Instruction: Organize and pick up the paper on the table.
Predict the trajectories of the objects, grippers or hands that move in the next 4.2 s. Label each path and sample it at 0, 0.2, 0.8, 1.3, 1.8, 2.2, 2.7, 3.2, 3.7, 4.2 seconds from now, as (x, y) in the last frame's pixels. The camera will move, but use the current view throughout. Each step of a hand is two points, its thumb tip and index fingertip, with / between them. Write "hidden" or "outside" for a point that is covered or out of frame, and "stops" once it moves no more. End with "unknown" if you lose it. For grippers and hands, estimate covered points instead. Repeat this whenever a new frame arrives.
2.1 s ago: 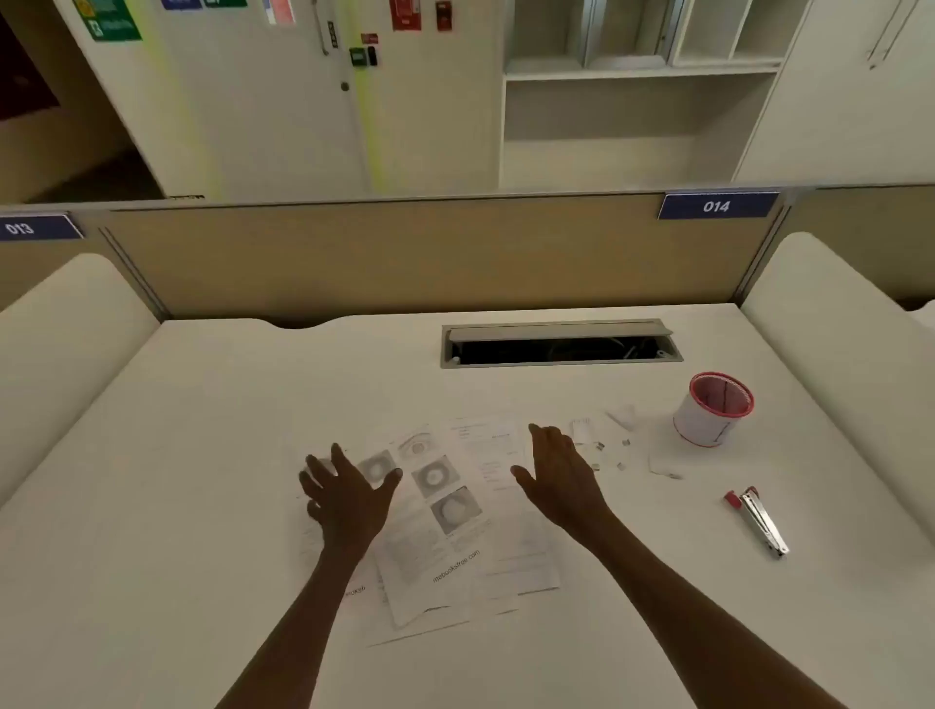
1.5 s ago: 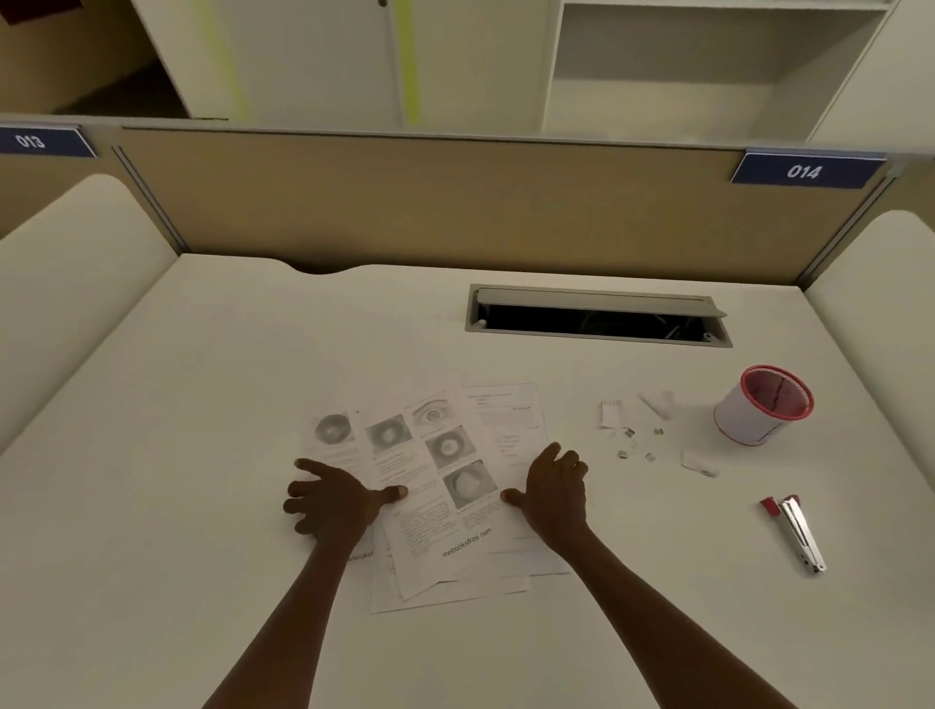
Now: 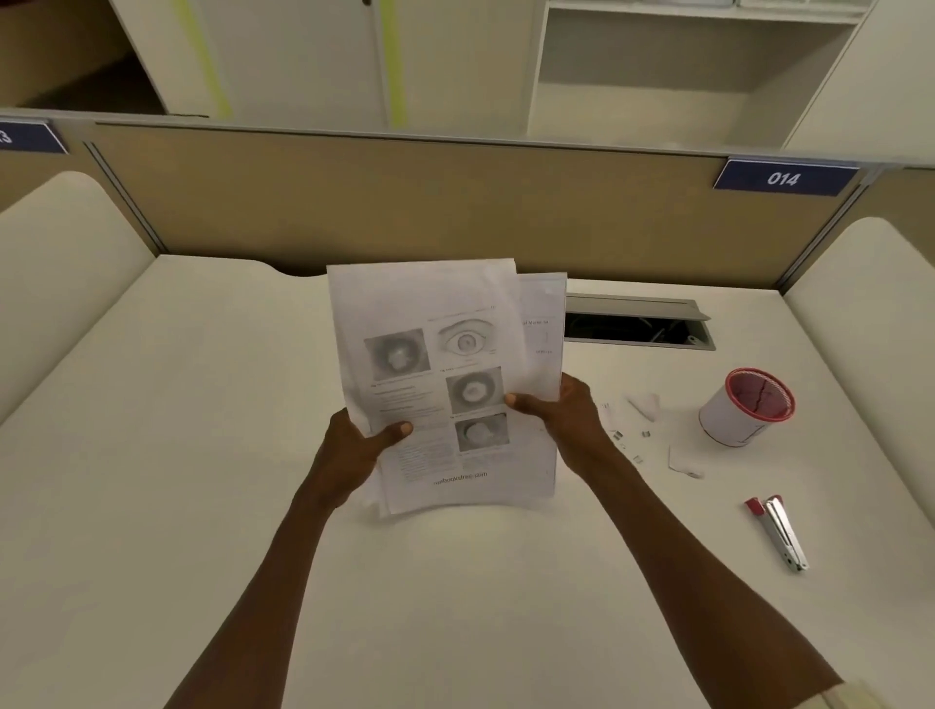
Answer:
stack of printed paper sheets: (447, 387) (446, 362) (459, 376) (455, 394) (464, 401) (460, 416) (464, 400) (463, 418) stops
left hand: (410, 426)/(402, 403) (411, 407)/(393, 381) (421, 397)/(404, 385) (420, 387)/(402, 378) (423, 383)/(401, 370) (408, 369)/(388, 353) (392, 354)/(383, 343) (376, 351)/(386, 351) (374, 354)/(389, 349) (391, 347)/(397, 359)
right hand: (507, 400)/(516, 380) (513, 381)/(521, 363) (494, 402)/(508, 376) (488, 402)/(498, 377) (499, 395)/(509, 370) (499, 385)/(515, 358) (503, 367)/(526, 340) (550, 343)/(526, 370) (555, 348)/(529, 362) (535, 353)/(521, 352)

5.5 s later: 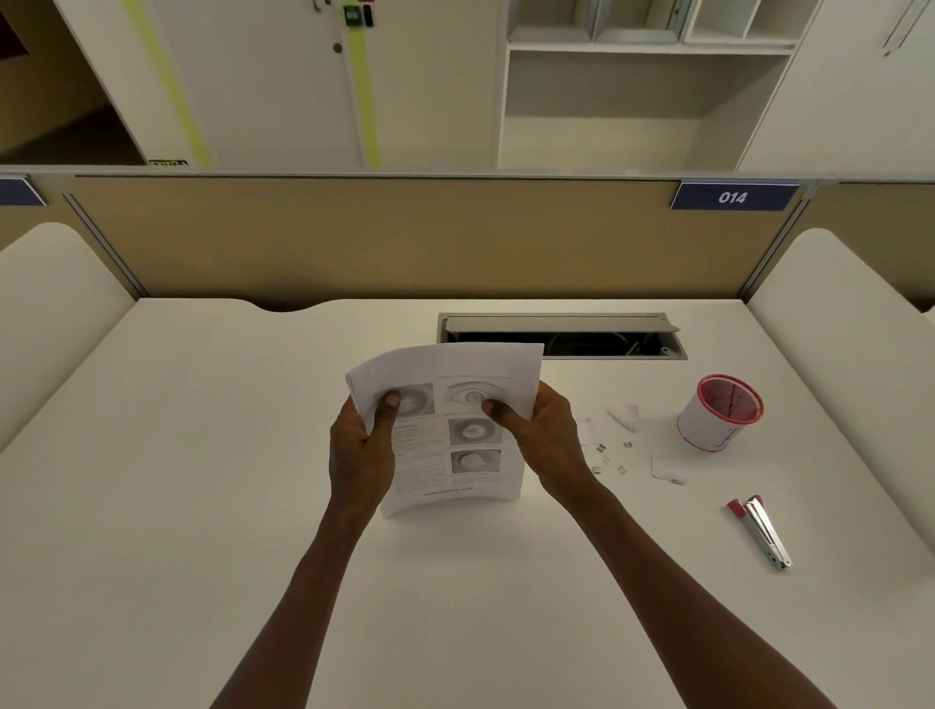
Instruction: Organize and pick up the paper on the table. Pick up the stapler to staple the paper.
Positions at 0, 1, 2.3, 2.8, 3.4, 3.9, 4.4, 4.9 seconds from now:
stack of printed paper sheets: (449, 427) (468, 490) (468, 519) (468, 526) (481, 528) (469, 521) stops
metal stapler with pink tips: (761, 531) (761, 531) (761, 531) (759, 522) (699, 473) (582, 400) (563, 411) (552, 418)
left hand: (390, 395)/(389, 391) (468, 403)/(464, 415) (451, 410)/(446, 408) (447, 412)/(442, 410) (463, 414)/(462, 415) (478, 411)/(477, 408) (488, 410)/(485, 406) (496, 411)/(493, 405)
right hand: (487, 400)/(495, 379) (509, 380)/(518, 356) (641, 459)/(642, 461) (735, 511)/(767, 517) (679, 463)/(696, 455) (555, 400)/(559, 396) (535, 404)/(526, 403) (520, 421)/(518, 406)

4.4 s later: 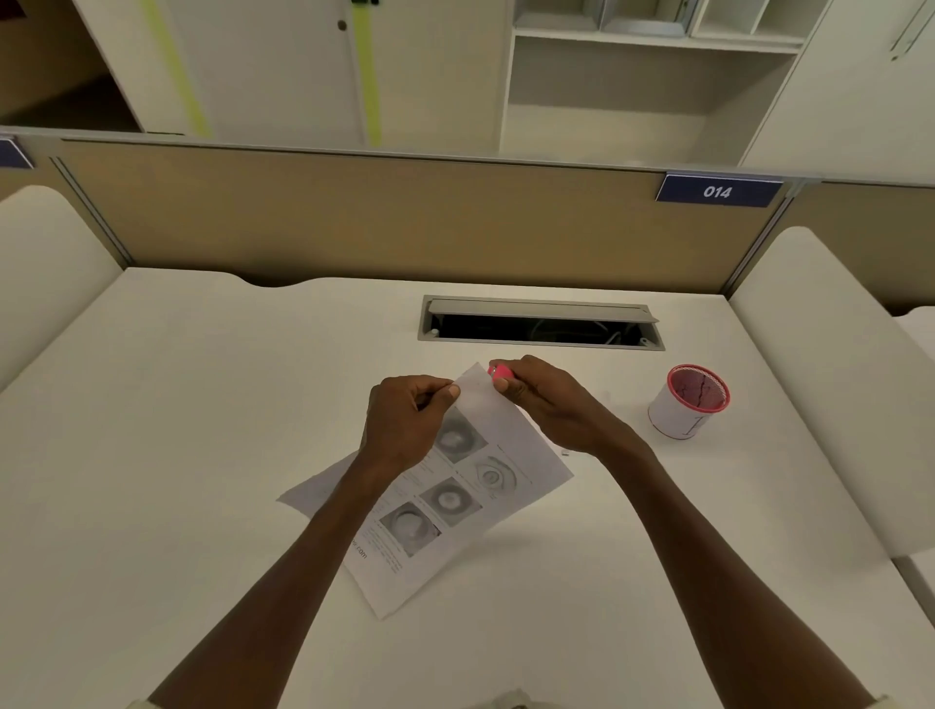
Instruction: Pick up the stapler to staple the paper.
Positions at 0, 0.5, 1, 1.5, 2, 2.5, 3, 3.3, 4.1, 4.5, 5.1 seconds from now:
metal stapler with pink tips: (520, 384) (508, 390) (507, 389) (504, 388) (501, 388) (501, 390) (499, 390) (499, 389) (493, 396) (489, 395) (524, 407)
left hand: (453, 384)/(451, 381) (460, 384)/(459, 379) (459, 385)/(459, 376) (456, 383)/(459, 374) (454, 386)/(455, 376) (454, 387)/(454, 377) (452, 389)/(451, 378) (452, 392)/(451, 382) (417, 379)/(422, 373) (424, 388)/(426, 397) (394, 385)/(402, 393)
right hand: (498, 379)/(492, 380) (482, 394)/(482, 381) (479, 397)/(480, 382) (477, 391)/(476, 381) (475, 394)/(469, 380) (475, 393)/(472, 384) (473, 391)/(473, 384) (471, 392)/(469, 384) (471, 407)/(474, 384) (467, 416)/(481, 416) (497, 419)/(493, 414)

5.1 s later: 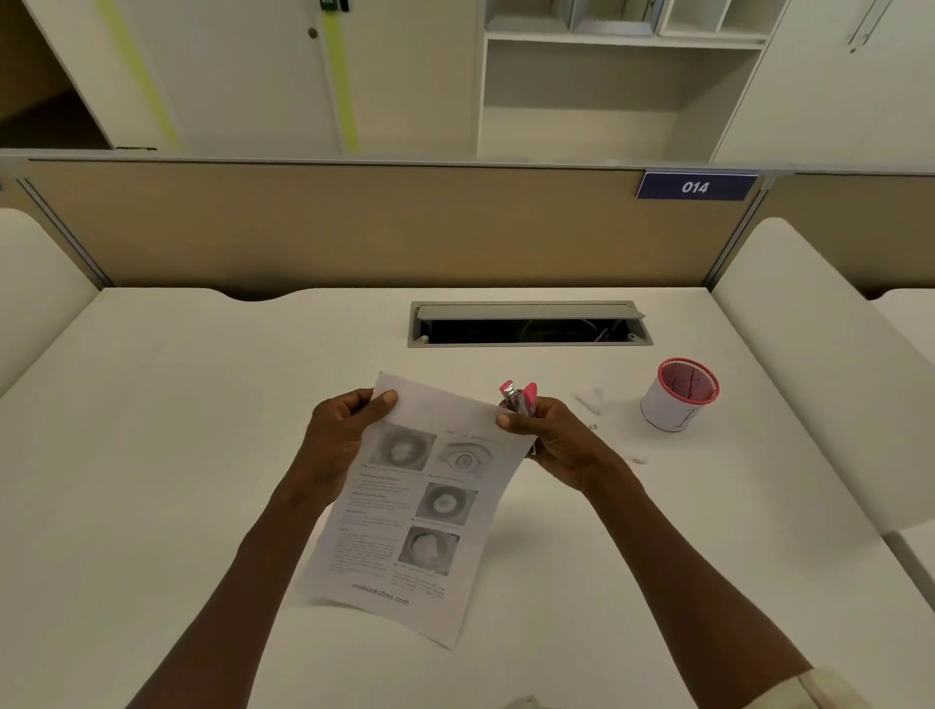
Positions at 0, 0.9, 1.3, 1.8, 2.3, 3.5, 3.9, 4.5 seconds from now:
stack of printed paper sheets: (419, 504) (463, 483) (475, 470) (498, 430) (497, 401) (452, 421) (443, 452) (439, 446)
metal stapler with pink tips: (523, 411) (549, 390) (558, 379) (526, 385) (461, 471) (600, 316) (612, 300) (609, 297)
left hand: (391, 395)/(399, 402) (394, 405)/(399, 417) (388, 391)/(366, 393) (378, 348)/(389, 345) (417, 329)/(409, 314) (462, 300)/(471, 282) (467, 307)/(471, 273) (471, 302)/(475, 271)
right hand: (496, 423)/(491, 419) (507, 403)/(507, 393) (515, 396)/(514, 384) (495, 396)/(507, 382) (443, 464)/(457, 452) (498, 327)/(550, 338) (510, 311)/(570, 317) (511, 307)/(573, 316)

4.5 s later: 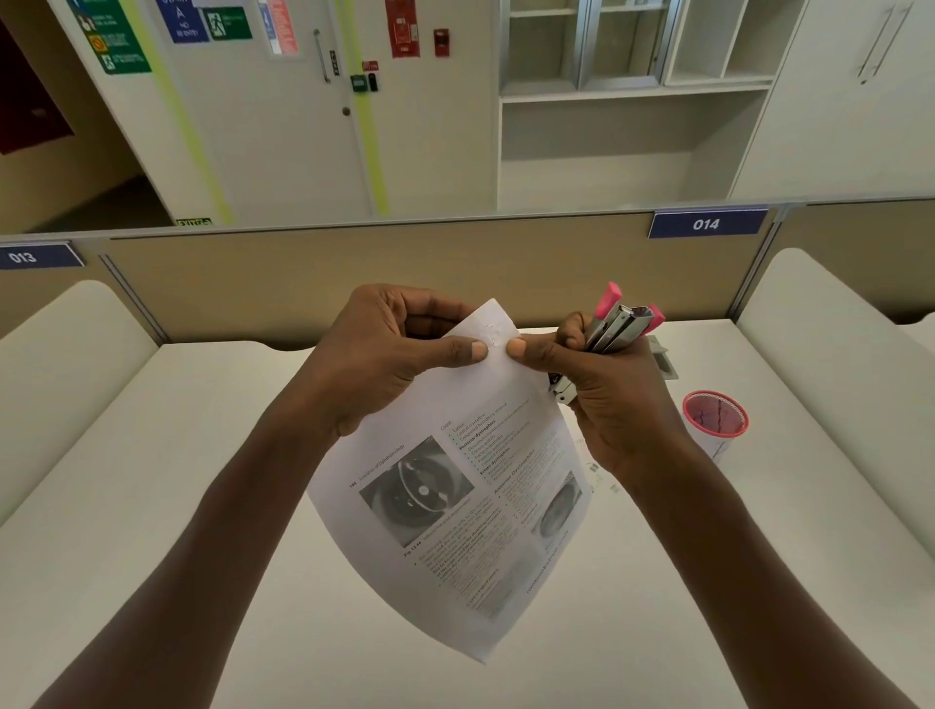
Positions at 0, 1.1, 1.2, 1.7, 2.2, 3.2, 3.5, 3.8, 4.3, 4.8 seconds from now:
stack of printed paper sheets: (457, 479) (434, 517) (436, 529) (430, 573) (434, 566) stops
metal stapler with pink tips: (605, 336) (554, 497) (544, 512) (536, 503) (508, 475) (498, 487) (503, 474) (499, 471) stops
left hand: (480, 346)/(483, 318) (424, 403)/(416, 397) (430, 416)/(421, 408) (470, 458)/(472, 450) (475, 476)/(482, 468) (464, 470)/(468, 473) (476, 475)/(463, 462) (486, 478)/(467, 458) stops
right hand: (517, 349)/(573, 355) (518, 531)/(550, 516) (507, 543)/(534, 530) (515, 503)/(529, 524) (505, 457)/(516, 457) (493, 488)/(492, 487) (502, 476)/(499, 465) (497, 471)/(495, 461) stops

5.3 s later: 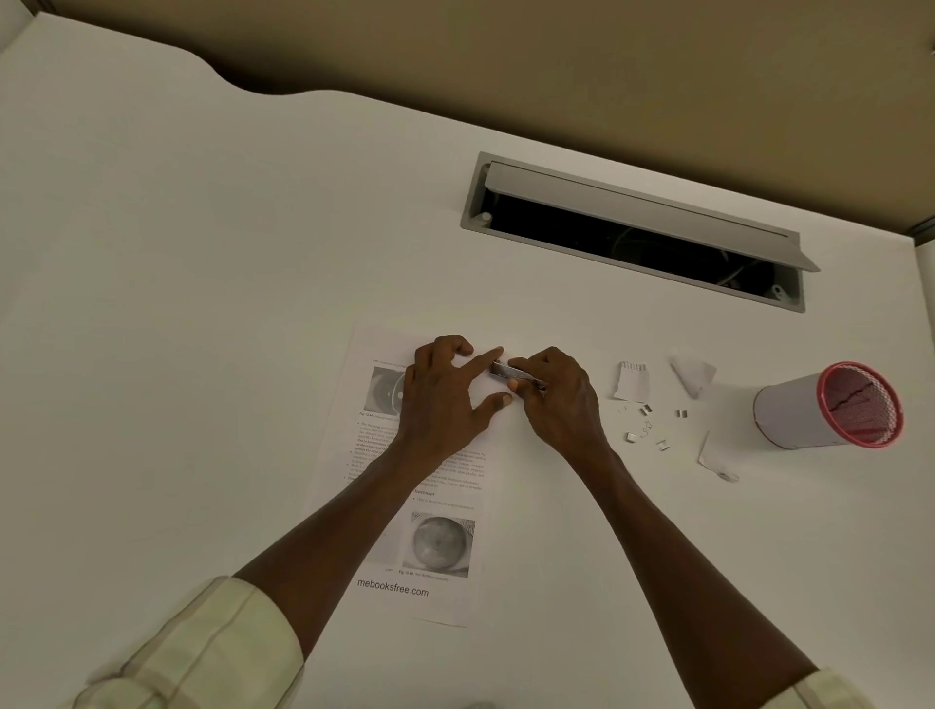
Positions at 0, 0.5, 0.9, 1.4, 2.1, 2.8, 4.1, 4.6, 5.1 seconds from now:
left hand: (507, 390)/(491, 348) (501, 394)/(492, 348) (508, 391)/(488, 353) (506, 392)/(489, 351) (503, 394)/(490, 353) (493, 384)/(482, 366) (492, 385)/(482, 352) stops
right hand: (517, 378)/(513, 361) (507, 394)/(498, 377) (518, 382)/(519, 370) (517, 379)/(515, 365) (517, 395)/(506, 374) (527, 398)/(524, 379) (511, 372)/(510, 358) (503, 378)/(492, 363) (521, 382)/(514, 369)

